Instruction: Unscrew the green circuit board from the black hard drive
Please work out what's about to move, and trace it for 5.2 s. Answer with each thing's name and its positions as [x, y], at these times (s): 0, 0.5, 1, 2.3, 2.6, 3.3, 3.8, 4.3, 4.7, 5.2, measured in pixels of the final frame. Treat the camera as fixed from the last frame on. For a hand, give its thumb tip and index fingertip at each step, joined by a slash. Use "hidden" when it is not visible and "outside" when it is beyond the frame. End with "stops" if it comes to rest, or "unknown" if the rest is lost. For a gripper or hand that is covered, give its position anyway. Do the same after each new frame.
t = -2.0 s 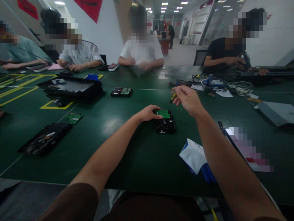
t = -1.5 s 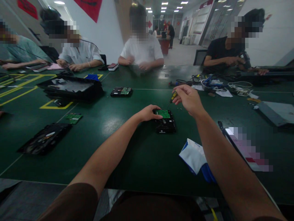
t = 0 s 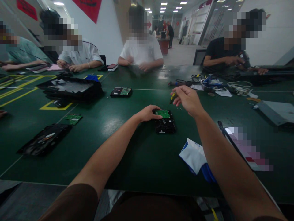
right hand: [175, 86]/[173, 91] [176, 86]/[173, 91] [175, 85]/[173, 92] [174, 93]/[174, 89] stops

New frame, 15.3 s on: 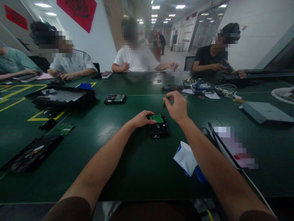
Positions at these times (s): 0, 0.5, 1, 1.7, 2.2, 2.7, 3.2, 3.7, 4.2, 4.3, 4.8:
yellow and black screwdriver: [164, 105] [163, 104] [164, 104] [164, 103] [164, 102] [177, 102] [203, 138] [182, 105] [172, 107] [170, 109] [168, 109]
right hand: [165, 98]/[167, 96] [165, 98]/[167, 97] [165, 98]/[167, 97] [165, 101]/[167, 95] [164, 102]/[167, 92] [176, 98]/[177, 91] [204, 130]/[209, 126] [182, 99]/[190, 94] [172, 107]/[185, 97] [170, 108]/[183, 97] [166, 109]/[175, 98]

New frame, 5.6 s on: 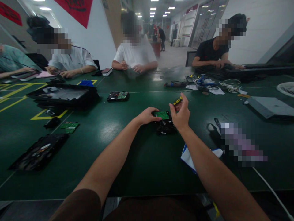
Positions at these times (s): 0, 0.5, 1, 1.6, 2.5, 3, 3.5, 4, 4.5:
black hard drive with green circuit board: [164, 123] [165, 123] [164, 122] [165, 123] [164, 123] [164, 123] [164, 122] [162, 122] [153, 120]
yellow and black screwdriver: [174, 105] [176, 105] [178, 107] [180, 106] [177, 105] [189, 107] [187, 110] [184, 109] [182, 108]
left hand: [161, 119]/[159, 110] [161, 119]/[159, 111] [161, 117]/[160, 112] [161, 117]/[160, 110] [161, 118]/[160, 111] [160, 110]/[158, 110] [174, 125]/[167, 113] [176, 131]/[176, 121] [156, 128]/[149, 114]
right hand: [172, 105]/[182, 93] [173, 105]/[185, 92] [176, 105]/[188, 93] [179, 105]/[191, 94] [174, 104]/[185, 94] [194, 94]/[194, 94] [187, 97]/[188, 96] [181, 111]/[181, 110] [179, 110]/[179, 109]

